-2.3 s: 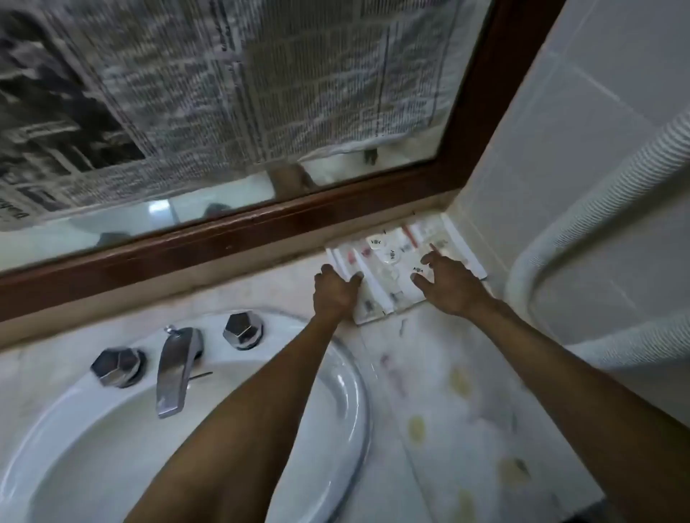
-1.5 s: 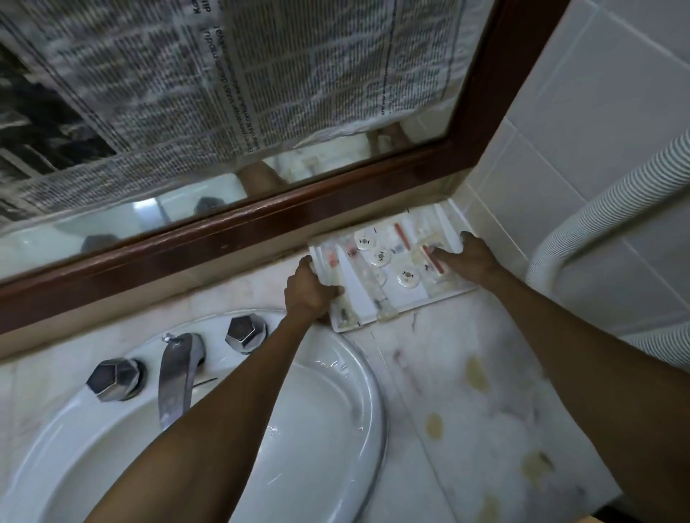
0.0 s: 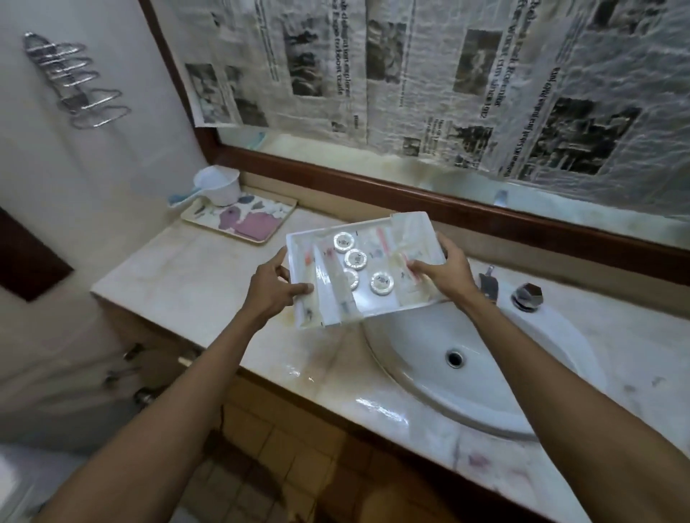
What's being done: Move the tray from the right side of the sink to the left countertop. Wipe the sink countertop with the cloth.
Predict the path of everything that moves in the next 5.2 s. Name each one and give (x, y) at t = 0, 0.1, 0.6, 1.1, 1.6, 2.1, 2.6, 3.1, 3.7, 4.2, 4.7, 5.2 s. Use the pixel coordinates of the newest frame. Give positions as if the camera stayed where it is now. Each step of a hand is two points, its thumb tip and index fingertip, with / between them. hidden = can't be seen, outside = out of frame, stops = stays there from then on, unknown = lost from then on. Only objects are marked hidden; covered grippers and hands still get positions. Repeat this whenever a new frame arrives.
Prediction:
white toiletries tray: (367, 269) (329, 262) (208, 274) (175, 283) (164, 275) (164, 272) (163, 264) stops
pink cloth: (258, 225) (258, 225) (258, 225) (258, 225) (258, 225) (258, 225) (258, 225) (258, 225) (263, 223) (284, 194) (300, 225) (303, 221)
left hand: (312, 289)/(289, 245) (272, 283)/(247, 242) (150, 296)/(121, 269) (124, 296)/(110, 288) (122, 291)/(103, 283) (124, 288)/(108, 283) (118, 280)/(105, 278) (229, 224)/(226, 218) (258, 225)/(256, 209) (286, 200)/(279, 180) (314, 235)/(317, 217) (314, 224)/(313, 213)
right hand: (405, 264)/(427, 238) (363, 257)/(387, 234) (235, 253)/(258, 234) (191, 254)/(206, 247) (184, 269)/(194, 230) (195, 261)/(194, 227) (197, 252)/(198, 233) (269, 218)/(275, 216) (287, 229)/(303, 222) (319, 231)/(334, 225) (350, 238)/(365, 238) (385, 250)/(398, 252)

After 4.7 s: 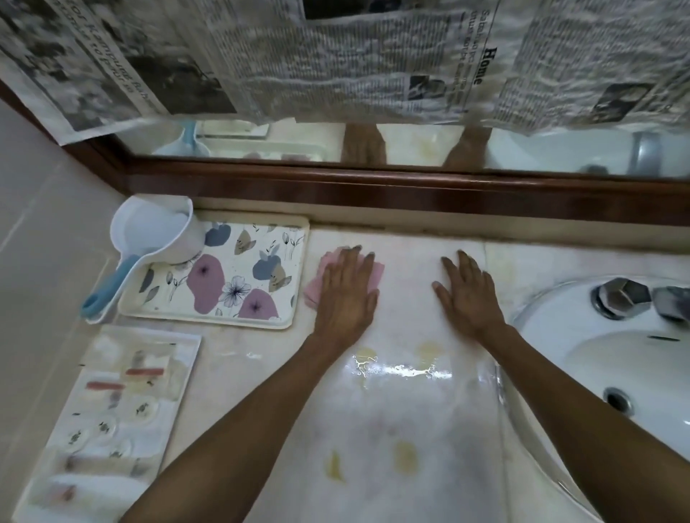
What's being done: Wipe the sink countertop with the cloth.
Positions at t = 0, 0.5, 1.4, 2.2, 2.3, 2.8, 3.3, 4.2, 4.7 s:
pink cloth: (344, 278) (339, 262) (474, 263) (484, 294) (465, 287) (451, 339) (439, 325) (447, 330) (358, 361)
left hand: (376, 290)/(368, 255) (362, 264)/(345, 238) (500, 268)/(487, 242) (502, 312)/(513, 288) (478, 299)/(487, 273) (481, 353)/(484, 332) (469, 343)/(461, 308) (470, 354)/(476, 328) (385, 380)/(384, 347)
right hand: (439, 281)/(447, 261) (503, 286)/(511, 274) (570, 300)/(572, 279) (573, 302)/(571, 280) (571, 300)/(569, 281) (557, 299)/(554, 290) (536, 311)/(542, 296) (531, 310)/(536, 297) (437, 315)/(441, 295)

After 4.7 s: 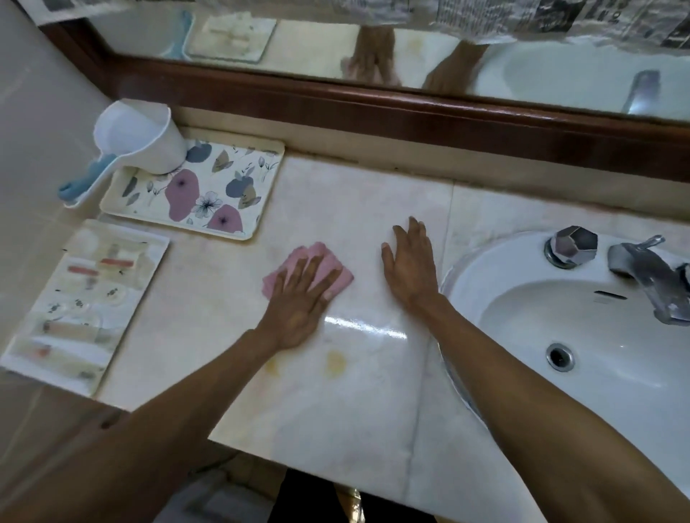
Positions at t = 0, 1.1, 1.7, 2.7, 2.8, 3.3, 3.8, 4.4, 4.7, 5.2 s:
pink cloth: (307, 275) (282, 290) (198, 334) (179, 391) (155, 386) (244, 393) (266, 404) (374, 404) (278, 405) (378, 482)
left hand: (328, 293)/(334, 268) (297, 307)/(309, 282) (217, 346)/(221, 315) (205, 399)/(204, 362) (181, 393)/(182, 357) (268, 406)/(276, 373) (292, 420)/(300, 381) (399, 421)/(403, 384) (307, 407)/(305, 367) (404, 503)/(413, 458)
right hand: (389, 243)/(399, 228) (373, 248)/(386, 228) (310, 257)/(320, 233) (305, 277)/(315, 253) (310, 282)/(320, 259) (358, 304)/(373, 285) (390, 335)/(403, 315) (457, 361)/(459, 327) (474, 383)/(477, 346) (509, 412)/(510, 391)

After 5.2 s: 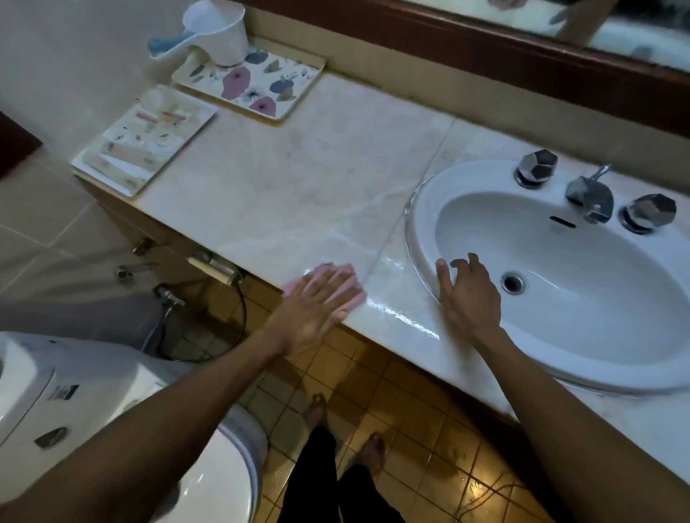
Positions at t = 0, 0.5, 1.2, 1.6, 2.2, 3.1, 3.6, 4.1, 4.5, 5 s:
pink cloth: (326, 288) (383, 253) (388, 290) (468, 367) (652, 451) outside outside outside outside outside
left hand: (342, 307)/(358, 281) (409, 262)/(401, 234) (415, 302)/(416, 270) (497, 392)/(494, 349) outside outside outside outside outside outside
right hand: (443, 263)/(452, 267) (451, 264)/(449, 274) (489, 304)/(484, 317) (565, 367)/(562, 354) outside outside outside outside outside outside

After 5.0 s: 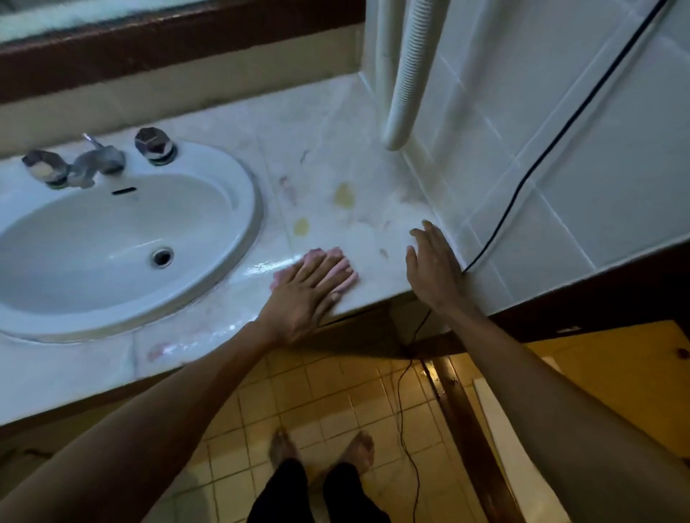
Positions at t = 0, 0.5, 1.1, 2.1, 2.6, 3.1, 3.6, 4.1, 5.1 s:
pink cloth: (316, 274) (290, 218) (337, 179) (332, 181) (295, 183) (280, 137) (285, 105) (313, 90) (326, 84)
left hand: (334, 293)/(350, 268) (312, 212)/(299, 193) (356, 183)/(365, 168) (356, 184)/(354, 168) (315, 188)/(319, 167) (298, 140)/(295, 121) (306, 100)/(294, 85) (333, 88)/(333, 74) (346, 86)/(354, 70)
right hand: (413, 251)/(416, 238) (396, 230)/(407, 213) (399, 216)/(411, 200) (402, 219)/(413, 203) (360, 189)/(364, 176) (344, 133)/(354, 121) (344, 128)/(354, 118) (347, 128)/(356, 117) (358, 148)/(371, 136)

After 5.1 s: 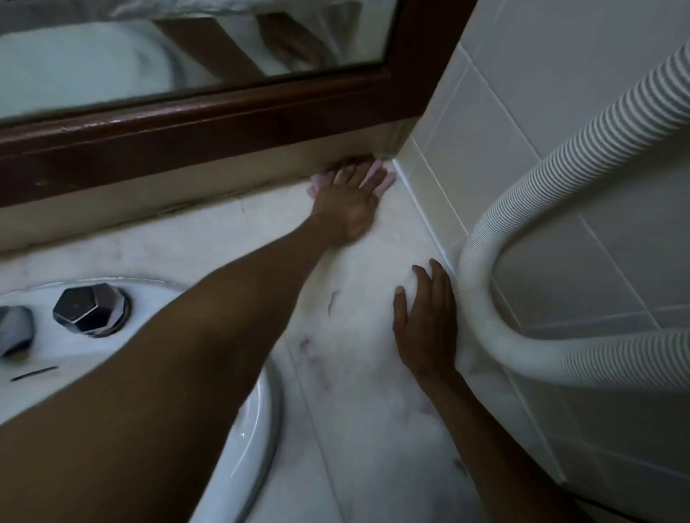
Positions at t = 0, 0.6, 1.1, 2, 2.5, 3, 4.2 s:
pink cloth: (351, 183) (331, 241) (323, 366) outside outside outside outside
left hand: (382, 193)/(389, 167) (366, 254)/(360, 223) (366, 401)/(350, 352) outside outside outside outside
right hand: (405, 289)/(420, 269) (409, 323)/(422, 295) (428, 410)/(438, 373) outside outside outside outside

